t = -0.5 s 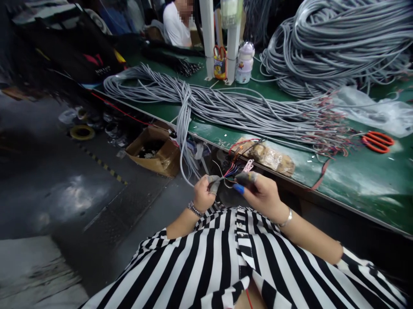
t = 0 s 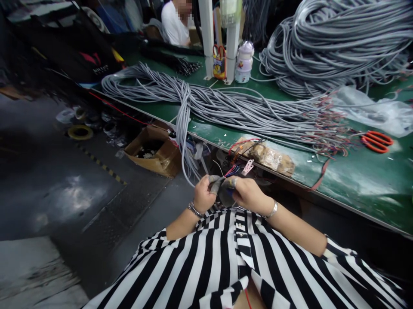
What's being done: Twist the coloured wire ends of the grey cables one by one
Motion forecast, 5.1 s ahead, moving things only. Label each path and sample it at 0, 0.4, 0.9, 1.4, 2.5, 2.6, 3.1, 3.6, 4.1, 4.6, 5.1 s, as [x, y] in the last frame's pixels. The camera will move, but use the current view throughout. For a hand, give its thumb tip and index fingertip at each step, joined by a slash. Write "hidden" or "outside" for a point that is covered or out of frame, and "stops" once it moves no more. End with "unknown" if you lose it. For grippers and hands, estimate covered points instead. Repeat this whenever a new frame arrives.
grey cable with coloured wire ends: [217, 181] [212, 177] [219, 182] [223, 199] [235, 181] [236, 177] [234, 174] [237, 176] [237, 180] [231, 195] [229, 193]
left hand: [218, 182]/[220, 179] [215, 177]/[214, 175] [221, 184]/[223, 180] [231, 206]/[235, 208] [236, 184]/[240, 180] [237, 180]/[240, 177] [236, 176]/[238, 174] [239, 178]/[238, 177] [240, 181]/[235, 182] [235, 196]/[235, 196] [231, 195]/[233, 193]
right hand: [234, 191]/[226, 188] [237, 189]/[237, 192] [231, 194]/[233, 177] [237, 198]/[234, 202] [261, 171]/[256, 183] [257, 168]/[251, 181] [251, 165]/[247, 173] [253, 158]/[249, 171] [255, 158]/[248, 170] [259, 167]/[249, 175] [260, 166]/[249, 178]

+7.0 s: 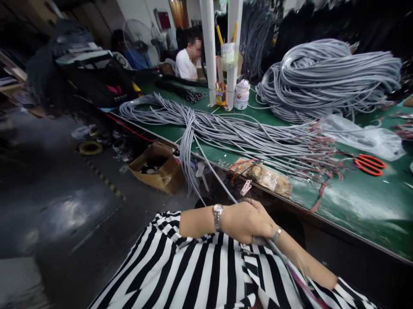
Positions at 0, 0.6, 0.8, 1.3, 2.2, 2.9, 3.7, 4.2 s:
grey cable with coloured wire ends: [221, 183] [208, 201] [222, 208] [227, 215] [214, 205] [222, 211] [223, 205] [228, 207]
left hand: [266, 241]/[262, 237] [211, 204]/[215, 205] [226, 208]/[226, 209] [233, 218]/[229, 221] [215, 208]/[221, 210] [224, 211]/[225, 217] [225, 205]/[227, 204] [227, 206]/[229, 205]
right hand: [239, 205]/[243, 207] [233, 207]/[233, 209] [234, 205]/[236, 210] [238, 209]/[235, 203] [224, 208]/[219, 194] [235, 217]/[232, 218] [252, 193]/[251, 199] [238, 205]/[242, 200]

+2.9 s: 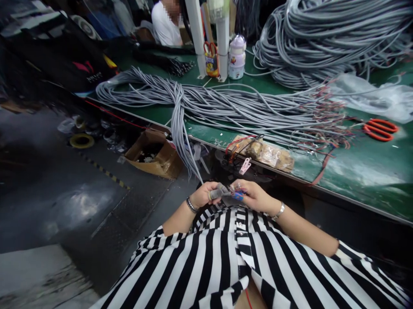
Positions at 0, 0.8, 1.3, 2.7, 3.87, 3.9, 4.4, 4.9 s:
grey cable with coloured wire ends: [221, 192] [222, 186] [227, 188] [232, 173] [234, 180] [234, 181] [228, 194] [229, 195]
left hand: [223, 192]/[225, 197] [223, 187]/[226, 185] [226, 187]/[228, 186] [232, 173]/[232, 170] [236, 181]/[236, 180] [235, 182]/[235, 181] [228, 193]/[229, 193] [229, 194]/[230, 193]
right hand: [234, 197]/[232, 199] [252, 171]/[251, 178] [238, 185]/[241, 180] [250, 162]/[249, 171] [257, 159]/[247, 170] [258, 159]/[247, 171] [247, 179]/[246, 189] [240, 183]/[246, 188]

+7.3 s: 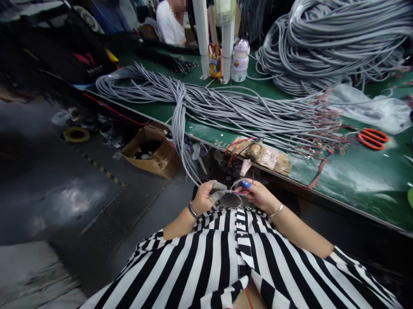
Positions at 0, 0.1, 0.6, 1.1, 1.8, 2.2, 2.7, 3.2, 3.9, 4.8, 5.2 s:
grey cable with coloured wire ends: [224, 191] [225, 194] [225, 190] [234, 176] [236, 179] [220, 192] [223, 188] [221, 184] [229, 194] [198, 178] [200, 183]
left hand: [224, 193]/[225, 189] [227, 197]/[227, 193] [224, 190]/[225, 188] [233, 178]/[232, 175] [235, 183]/[234, 180] [219, 192]/[221, 190] [224, 190]/[225, 185] [219, 187]/[221, 186] [228, 197]/[230, 194] [198, 171]/[202, 186] [200, 177]/[205, 185]
right hand: [241, 183]/[239, 187] [244, 185]/[240, 188] [248, 176]/[251, 173] [251, 160]/[244, 171] [256, 160]/[248, 172] [250, 172]/[243, 182] [248, 181]/[245, 186] [251, 180]/[246, 185] [237, 192]/[240, 195] [222, 189]/[225, 196] [207, 182]/[204, 172]

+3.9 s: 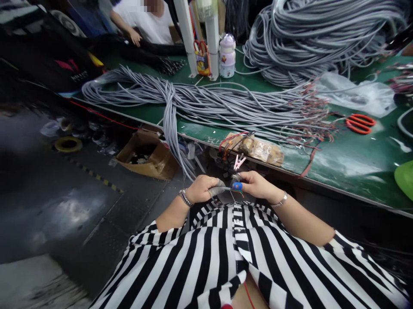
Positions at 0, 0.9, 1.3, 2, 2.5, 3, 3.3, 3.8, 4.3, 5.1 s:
grey cable with coloured wire ends: [225, 189] [191, 177] [193, 181] [195, 180] [195, 180] [200, 182] [208, 191] [224, 176] [229, 170] [229, 180]
left hand: [224, 192]/[225, 190] [192, 169]/[197, 184] [195, 175]/[201, 183] [195, 173]/[199, 183] [195, 176]/[201, 183] [200, 180]/[206, 182] [207, 190]/[211, 191] [225, 177]/[226, 174] [230, 172]/[230, 170] [230, 182]/[229, 181]
right hand: [232, 187]/[235, 189] [217, 185]/[220, 192] [201, 179]/[197, 170] [207, 184]/[212, 187] [212, 181]/[211, 172] [215, 185]/[207, 169] [227, 187]/[222, 191] [250, 160]/[242, 175] [242, 154]/[240, 165] [248, 156]/[241, 167]

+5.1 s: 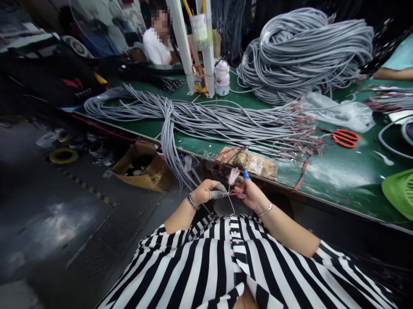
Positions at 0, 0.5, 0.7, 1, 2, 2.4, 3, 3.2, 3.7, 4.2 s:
grey cable with coloured wire ends: [224, 194] [217, 203] [217, 204] [219, 202] [223, 184] [225, 186] [207, 207] [204, 208] hidden hidden
left hand: [225, 196]/[225, 195] [218, 205]/[219, 204] [220, 202]/[220, 202] [222, 204]/[222, 202] [225, 186]/[224, 184] [229, 189]/[227, 187] [209, 208]/[212, 205] [206, 193]/[210, 188] [228, 143]/[232, 137] [232, 108]/[228, 109]
right hand: [243, 170]/[237, 181] [229, 197]/[233, 203] [222, 211]/[228, 209] [224, 203]/[229, 205] [238, 168]/[235, 179] [239, 168]/[235, 178] [236, 182]/[236, 189] [248, 176]/[246, 179] [263, 161]/[260, 166] [264, 161]/[261, 164]

